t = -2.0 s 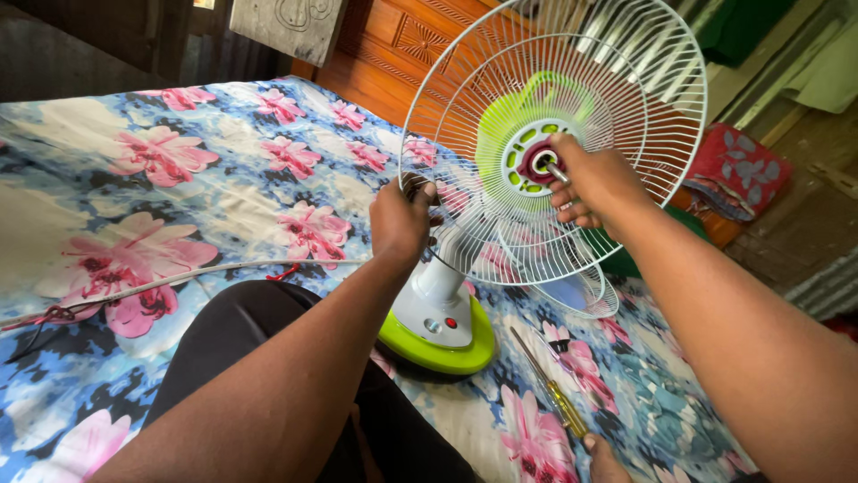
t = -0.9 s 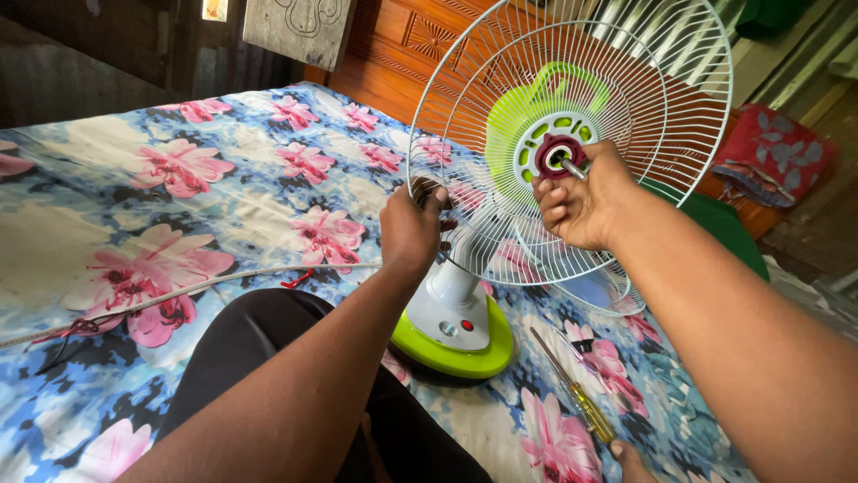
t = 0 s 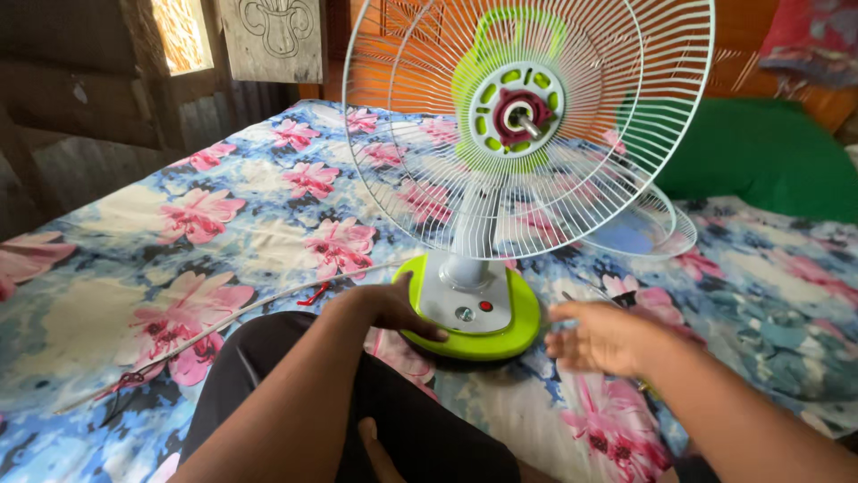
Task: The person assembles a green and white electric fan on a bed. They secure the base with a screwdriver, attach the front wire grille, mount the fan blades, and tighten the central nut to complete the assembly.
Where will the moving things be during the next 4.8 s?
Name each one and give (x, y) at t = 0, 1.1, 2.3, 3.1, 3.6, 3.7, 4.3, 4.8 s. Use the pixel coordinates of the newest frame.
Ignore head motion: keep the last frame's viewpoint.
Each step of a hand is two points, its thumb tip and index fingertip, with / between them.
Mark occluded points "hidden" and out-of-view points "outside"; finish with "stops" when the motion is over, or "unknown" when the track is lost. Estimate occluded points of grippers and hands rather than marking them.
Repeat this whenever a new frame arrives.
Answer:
green and white table fan: (493, 168) (486, 195) (485, 197) (485, 197) (486, 194) (487, 196) (480, 202) (480, 209)
translucent blue fan blade: (619, 231) (619, 231) (619, 231) (619, 231) (619, 231) (619, 231) (619, 231) (605, 219)
white front wire grille: (627, 217) (627, 217) (627, 217) (627, 217) (627, 217) (627, 217) (627, 217) (590, 228)
left hand: (445, 332)/(425, 269) (452, 314)/(433, 261) (494, 338)/(493, 271) (494, 339)/(493, 275) stops
right hand: (549, 302)/(546, 321) (512, 295)/(511, 292) (552, 198)/(538, 201) (558, 196)/(545, 204) (559, 193)/(545, 199) (557, 194)/(543, 200) (635, 251)/(621, 259) (641, 224)/(641, 225)

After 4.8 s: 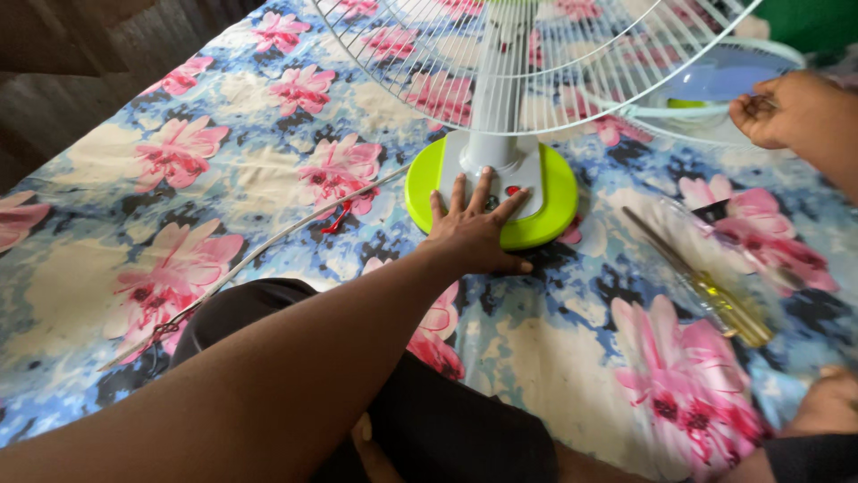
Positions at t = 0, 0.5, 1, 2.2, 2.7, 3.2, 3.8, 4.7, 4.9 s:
translucent blue fan blade: (717, 83) hidden outside outside outside hidden hidden hidden hidden
white front wire grille: (686, 102) (787, 170) stops
left hand: (527, 276)/(526, 191) (545, 215)/(527, 177) (612, 33)/outside outside outside outside outside outside outside
right hand: (756, 82)/(755, 83) outside (757, 64)/(775, 58) outside outside outside outside outside outside

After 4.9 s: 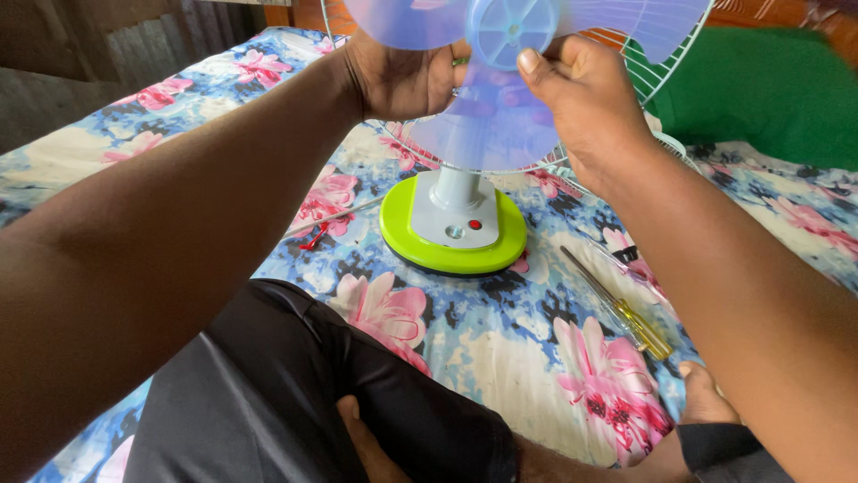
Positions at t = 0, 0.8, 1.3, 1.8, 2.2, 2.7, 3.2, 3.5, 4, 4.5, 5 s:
green and white table fan: (464, 154) (464, 154) (460, 132) (464, 133) (473, 143) (472, 169) (475, 132) (509, 145) (507, 159) stops
translucent blue fan blade: (513, 28) (535, 6) outside outside (674, 22) stops
black blade cap nut: (625, 254) (625, 254) (625, 254) (625, 254) (625, 254) (626, 255) (659, 207) (780, 170) (852, 34) (774, 39) (777, 42)
left hand: (458, 1)/(501, 23) (395, 14)/(415, 16) (360, 34)/outside (366, 49)/outside (380, 111)/(367, 78) (375, 85)/(382, 74) (362, 48)/(389, 55) (403, 77)/(429, 77) (451, 126)/(462, 108) (456, 131)/(470, 112) (456, 133)/(468, 113)
right hand: (523, 55)/(512, 52) (530, 31)/(519, 55) (525, 32)/(531, 70) (531, 74)/(534, 101) (659, 253)/(663, 245) (623, 266)/(638, 256) (634, 217)/(665, 207) (682, 181)/(706, 161) (727, 57)/(754, 42) (740, 31)/(714, 85) (753, 29)/(720, 72)

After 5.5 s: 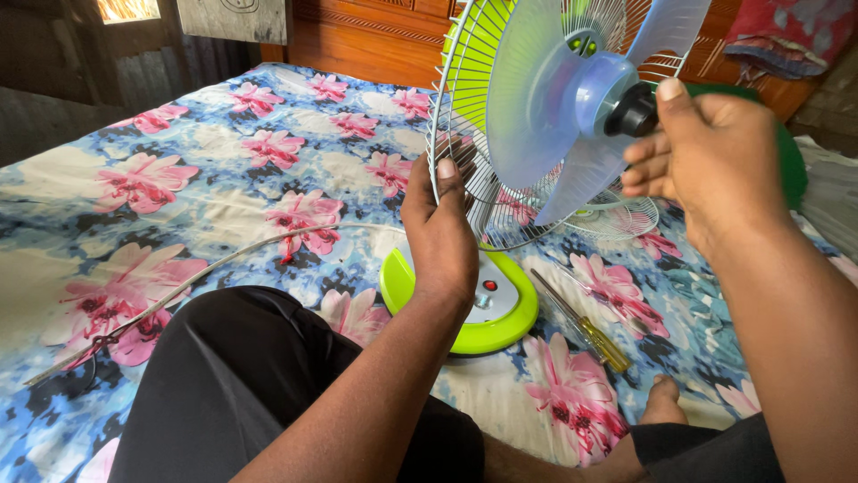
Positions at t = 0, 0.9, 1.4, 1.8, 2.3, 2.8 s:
right hand: (666, 93)/(656, 125) (673, 87)/(632, 142) (621, 132)/(642, 93) (646, 108)/(655, 113) (630, 119)/(656, 85) (635, 117)/(649, 102)

